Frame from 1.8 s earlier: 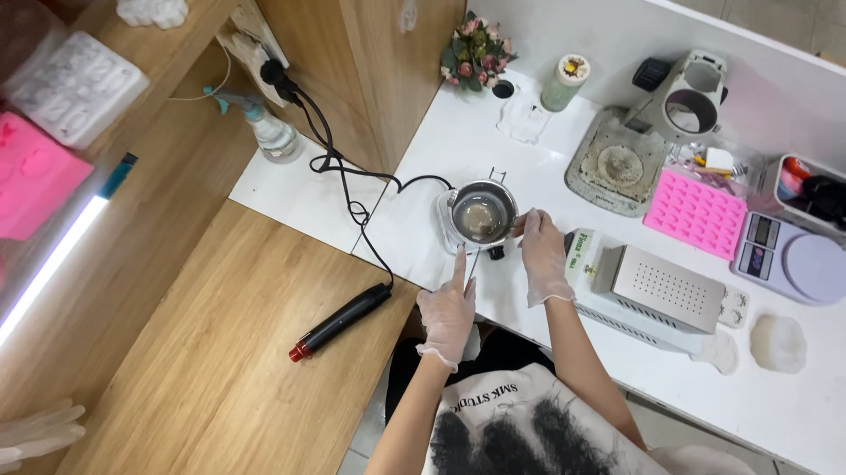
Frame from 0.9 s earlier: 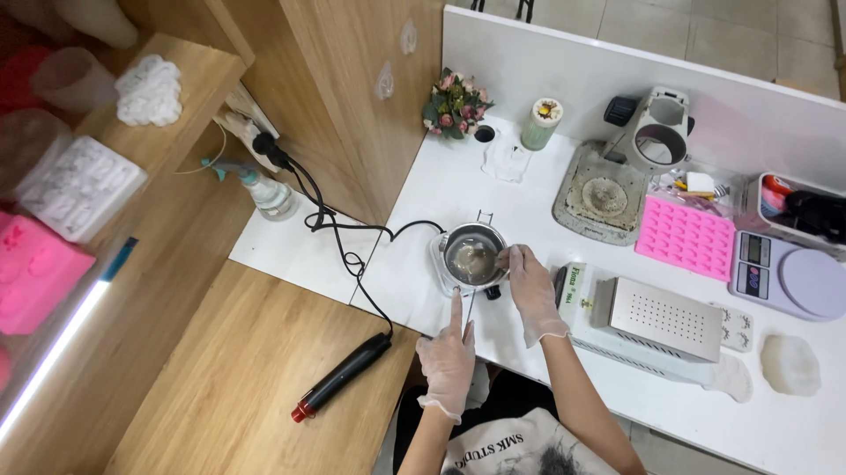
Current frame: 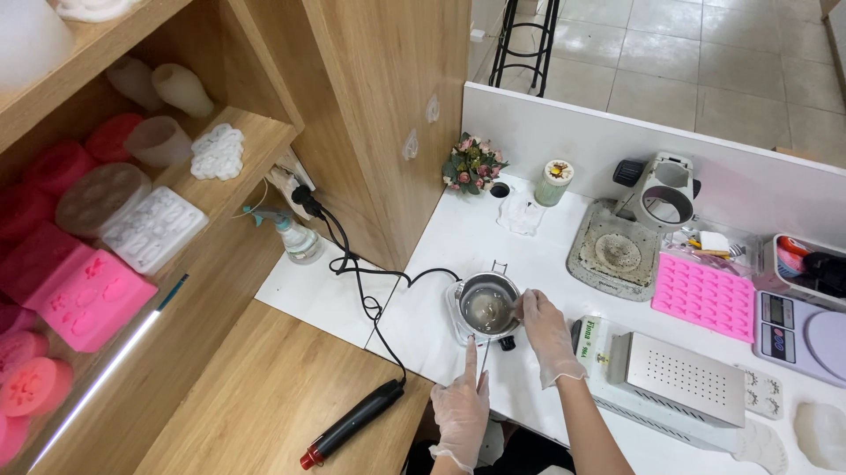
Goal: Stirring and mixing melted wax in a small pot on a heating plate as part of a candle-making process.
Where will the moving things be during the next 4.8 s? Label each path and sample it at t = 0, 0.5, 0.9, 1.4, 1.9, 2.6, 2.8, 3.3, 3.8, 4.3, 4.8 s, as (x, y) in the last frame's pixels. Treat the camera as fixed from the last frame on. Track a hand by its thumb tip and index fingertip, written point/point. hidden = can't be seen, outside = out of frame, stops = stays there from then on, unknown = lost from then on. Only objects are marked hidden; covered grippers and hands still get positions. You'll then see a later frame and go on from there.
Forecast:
right hand: (531, 291)/(521, 303) (524, 283)/(514, 296) (519, 285)/(511, 302) (521, 287)/(516, 298) (512, 287)/(514, 292) (514, 282)/(511, 299) stops

